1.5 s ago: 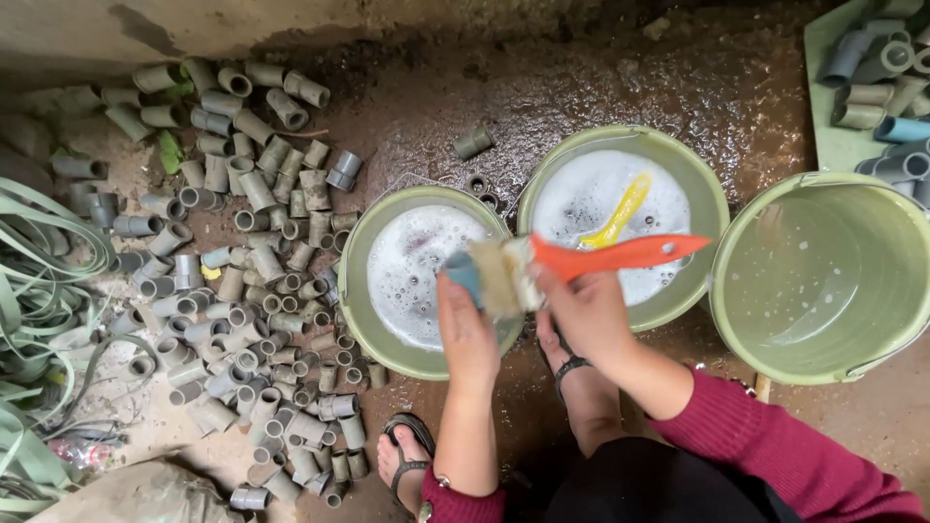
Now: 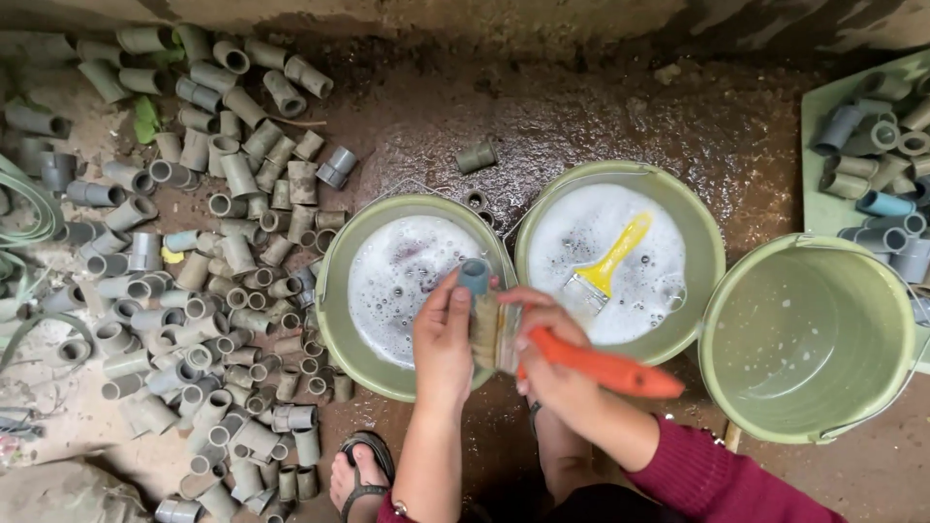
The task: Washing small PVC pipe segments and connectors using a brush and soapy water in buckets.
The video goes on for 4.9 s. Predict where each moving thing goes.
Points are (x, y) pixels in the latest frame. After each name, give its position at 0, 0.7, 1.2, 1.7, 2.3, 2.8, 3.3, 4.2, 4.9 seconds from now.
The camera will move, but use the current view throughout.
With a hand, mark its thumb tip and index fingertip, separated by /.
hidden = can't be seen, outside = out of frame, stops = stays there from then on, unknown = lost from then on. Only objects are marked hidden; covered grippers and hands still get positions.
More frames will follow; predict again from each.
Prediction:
orange-handled paintbrush: (570, 356) (592, 299) (587, 309) (543, 376) (597, 302) (581, 330) (579, 339) (600, 398) (660, 305)
short blue PVC pipe connector: (472, 279) (479, 295) (478, 305) (446, 314) (464, 316) (487, 327) (478, 315) (464, 353) (482, 327)
left hand: (458, 289)/(470, 264) (465, 290)/(484, 275) (447, 290)/(466, 284) (405, 303)/(456, 287) (424, 294)/(473, 305) (469, 295)/(497, 309) (455, 313)/(487, 298) (437, 362)/(487, 322) (450, 320)/(456, 270)
right hand: (521, 333)/(514, 345) (551, 279)/(548, 275) (546, 290)/(545, 284) (493, 355)/(496, 363) (563, 283)/(556, 284) (504, 342)/(529, 311) (499, 363)/(505, 331) (507, 425)/(512, 372) (568, 299)/(578, 303)

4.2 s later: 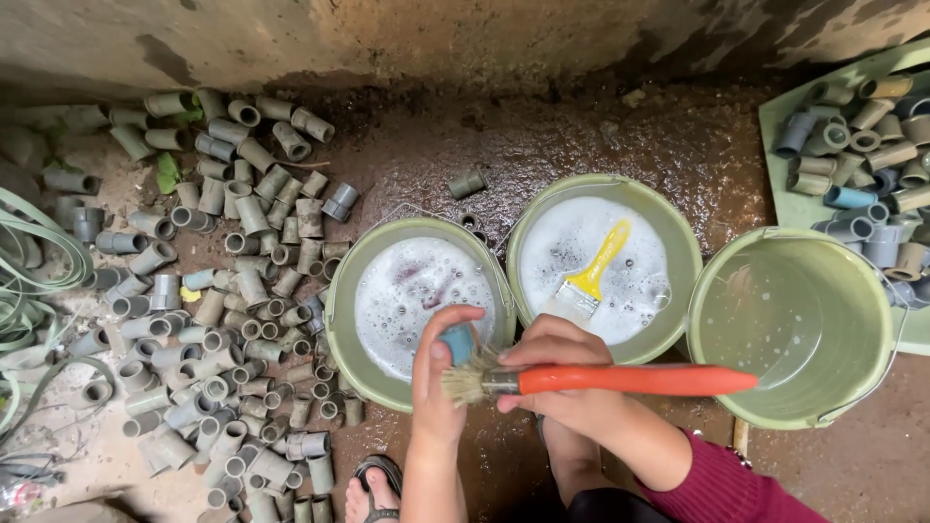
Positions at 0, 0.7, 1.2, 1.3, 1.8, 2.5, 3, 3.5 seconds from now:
orange-handled paintbrush: (587, 378) (634, 290) (570, 382) (582, 361) (589, 280) (565, 343) (523, 337) (572, 267)
short blue PVC pipe connector: (459, 344) (476, 324) (471, 317) (470, 316) (466, 310) (467, 306) (427, 316) (464, 324)
left hand: (434, 350)/(480, 318) (445, 316)/(451, 277) (448, 306)/(474, 302) (448, 305)/(474, 302) (452, 314)/(461, 298) (437, 308)/(468, 294) (402, 311)/(441, 297) (430, 313)/(472, 304)
right hand: (504, 410)/(506, 361) (552, 292)/(562, 296) (501, 336)/(506, 337) (502, 353)/(500, 321) (529, 283)/(529, 312) (487, 345)/(490, 347) (481, 334)/(478, 318) (496, 254)/(517, 265)

